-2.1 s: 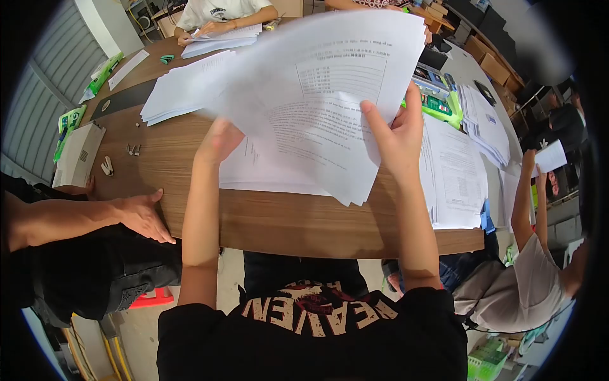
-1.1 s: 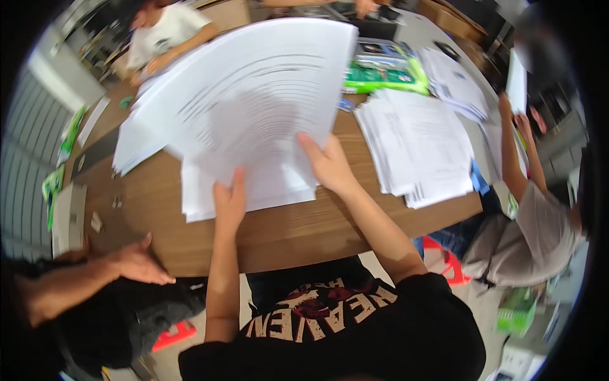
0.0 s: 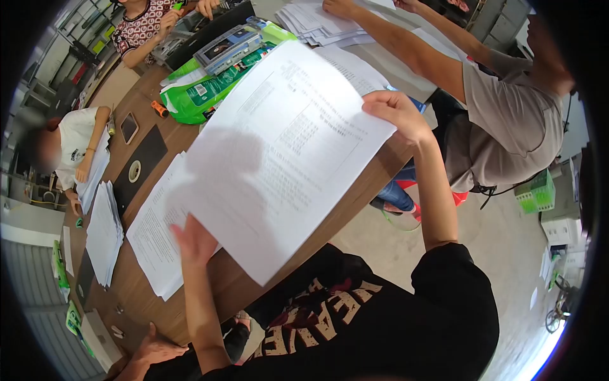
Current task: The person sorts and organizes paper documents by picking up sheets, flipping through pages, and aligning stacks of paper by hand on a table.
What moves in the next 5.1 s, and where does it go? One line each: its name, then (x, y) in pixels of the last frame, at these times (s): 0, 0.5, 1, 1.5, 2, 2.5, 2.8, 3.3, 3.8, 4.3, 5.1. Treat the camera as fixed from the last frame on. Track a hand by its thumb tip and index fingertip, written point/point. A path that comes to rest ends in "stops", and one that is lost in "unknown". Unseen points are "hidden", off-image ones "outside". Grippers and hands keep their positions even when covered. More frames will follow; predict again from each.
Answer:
sheaf of printed white papers: (285, 157) (296, 103) (304, 93) (320, 97) (319, 100) (305, 99) stops
blue stapler: (417, 105) (417, 105) (403, 102) (417, 102) (396, 92) (398, 97) stops
left hand: (172, 222)/(199, 194) (234, 126)/(235, 116) (259, 110)/(257, 97) (280, 107)/(273, 101) (281, 110)/(273, 103) (197, 172)/(177, 155) (190, 207)/(165, 195) (179, 208)/(157, 198) (158, 209)/(138, 201) (113, 204)/(125, 205) (145, 185)/(145, 192)
right hand: (366, 109)/(358, 108) (413, 125)/(408, 117) (420, 105)/(423, 99) (428, 107)/(426, 104) (411, 97)/(415, 95) (428, 102)/(431, 96) (421, 109)/(431, 103) (178, 190)/(163, 176) (172, 195)/(157, 182) (141, 212)/(120, 184) (178, 180)/(165, 166)

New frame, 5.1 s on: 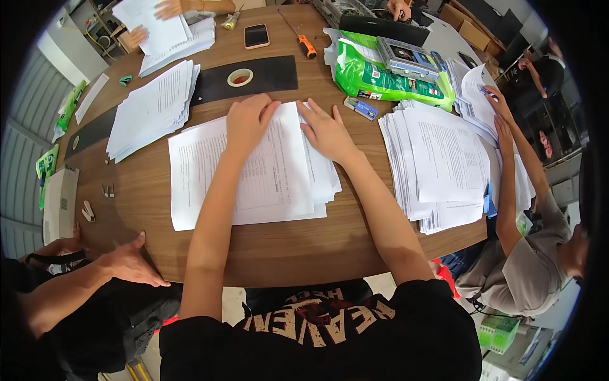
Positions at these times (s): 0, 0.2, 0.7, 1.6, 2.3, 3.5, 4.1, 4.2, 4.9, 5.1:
sheaf of printed white papers: (245, 170) (246, 168) (245, 168) (247, 162) (251, 162) (245, 169) (246, 169) (245, 169) (143, 198) (228, 165)
left hand: (277, 104)/(268, 110) (277, 106)/(271, 110) (277, 109)/(273, 111) (248, 87)/(251, 88) (263, 90)/(259, 90) (265, 100)/(263, 103) (264, 100)/(266, 103) (263, 99)/(265, 103) (70, 133)/(75, 120) (227, 80)/(223, 74)
right hand: (304, 126)/(301, 104) (305, 126)/(299, 102) (305, 128)/(301, 102) (285, 118)/(276, 93) (287, 112)/(290, 111) (306, 128)/(297, 107) (295, 121)/(300, 88) (290, 126)/(291, 94) (316, 114)/(310, 97) (305, 126)/(299, 108)

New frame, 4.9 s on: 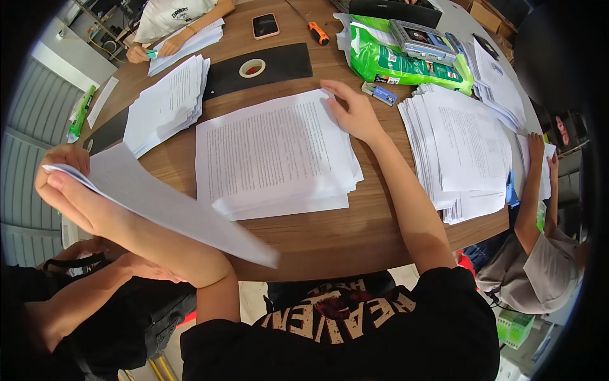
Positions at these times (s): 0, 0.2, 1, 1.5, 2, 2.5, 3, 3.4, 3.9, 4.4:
sheaf of printed white papers: (157, 198) (243, 160) (165, 188) (270, 154) (175, 186) (272, 154) (204, 156) (235, 158) (299, 184) (358, 172)
left hand: (74, 144)/(79, 129) (234, 72)/(230, 67) (73, 130)/(74, 103) (279, 77)/(278, 80) (88, 125)/(98, 96) (265, 76)/(265, 81) (82, 117)/(91, 106) (99, 128)/(102, 102) (244, 233)/(234, 191) (308, 228)/(299, 203)
right hand: (332, 101)/(326, 85) (323, 114)/(315, 96) (326, 109)/(319, 89) (306, 108)/(293, 73) (323, 114)/(314, 95) (307, 100)/(300, 63) (321, 163)/(275, 109) (293, 160)/(283, 129) (405, 217)/(393, 170) (395, 223)/(387, 206)

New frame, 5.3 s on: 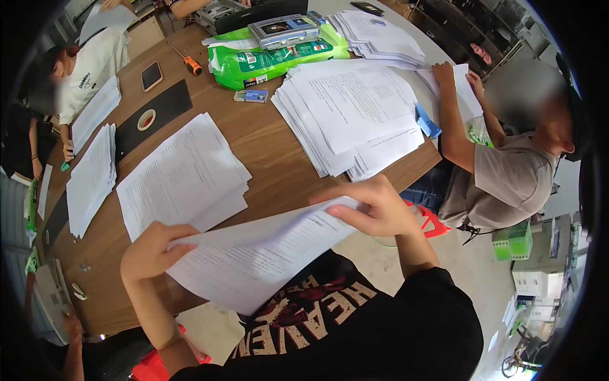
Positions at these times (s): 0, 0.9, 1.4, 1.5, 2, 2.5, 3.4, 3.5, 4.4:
sheaf of printed white papers: (362, 105) (362, 105) (362, 105) (362, 105) (329, 116) (331, 119) (330, 120) (332, 121) (334, 129)
sheaf of printed white papers: (259, 252) (375, 99) (388, 97) (389, 98) (384, 103) stops
left hand: (186, 249)/(196, 236) (250, 145)/(261, 145) (291, 78)/(295, 66) (294, 78)/(298, 66) (299, 78)/(299, 68) (302, 82)/(301, 74) (306, 88)/(299, 79) (307, 89)/(300, 80) (307, 84)/(304, 81)
right hand: (332, 223)/(320, 196) (413, 135)/(408, 129) (424, 138)/(420, 130) (425, 138)/(421, 129) (421, 136)/(416, 129) stops

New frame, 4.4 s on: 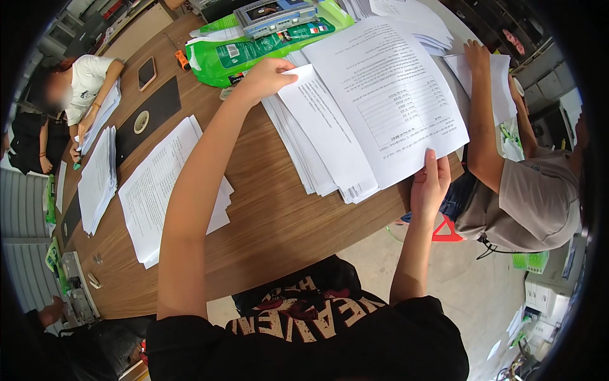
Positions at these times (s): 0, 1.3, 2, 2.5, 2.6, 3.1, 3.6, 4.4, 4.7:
sheaf of printed white papers: (333, 131) (324, 124) (324, 119) (325, 117) (326, 117) hidden hidden hidden hidden
sheaf of printed white papers: (390, 100) (381, 106) (382, 108) (382, 108) (382, 108) (382, 116) (376, 106) stops
left hand: (297, 79)/(297, 74) (294, 84)/(296, 78) (287, 84)/(294, 83) (289, 84)/(292, 95) (284, 84)/(285, 96) (385, 108)/(379, 101) (410, 135)/(417, 114) (420, 125)/(430, 108) (274, 115)/(271, 80)
right hand: (434, 152)/(430, 139) (426, 151)/(421, 142) (426, 152)/(421, 143) (425, 152)/(418, 147) (427, 148)/(419, 146) (426, 147)/(412, 147) (468, 143)/(476, 139) (461, 135)/(468, 130) (488, 152)/(493, 147)

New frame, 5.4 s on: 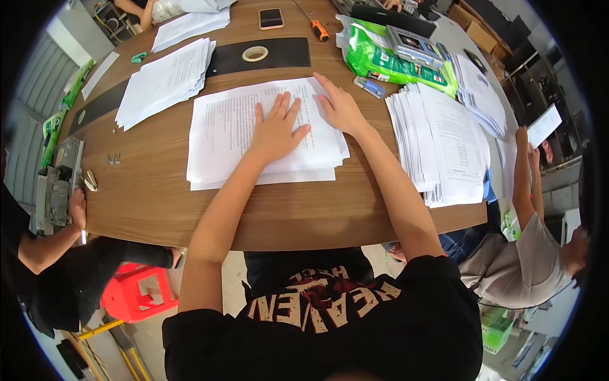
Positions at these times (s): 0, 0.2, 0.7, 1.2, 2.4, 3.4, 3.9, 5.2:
sheaf of printed white papers: (262, 131) (262, 131) (261, 133) (213, 123) (244, 133) (266, 140) (194, 145) (268, 138)
left hand: (308, 129)/(295, 100) (302, 121)/(289, 97) (248, 91)/(248, 88) (231, 19)/(225, 35) (273, 61)/(269, 60) (284, 74)/(282, 73) (199, 29)/(209, 38) (280, 60)/(277, 64)
right hand: (320, 98)/(317, 77) (308, 100)/(304, 80) (298, 107)/(279, 80) (315, 100)/(311, 81) (314, 97)/(310, 79) (312, 79)/(305, 65) (316, 94)/(312, 79) (310, 74)/(305, 51)

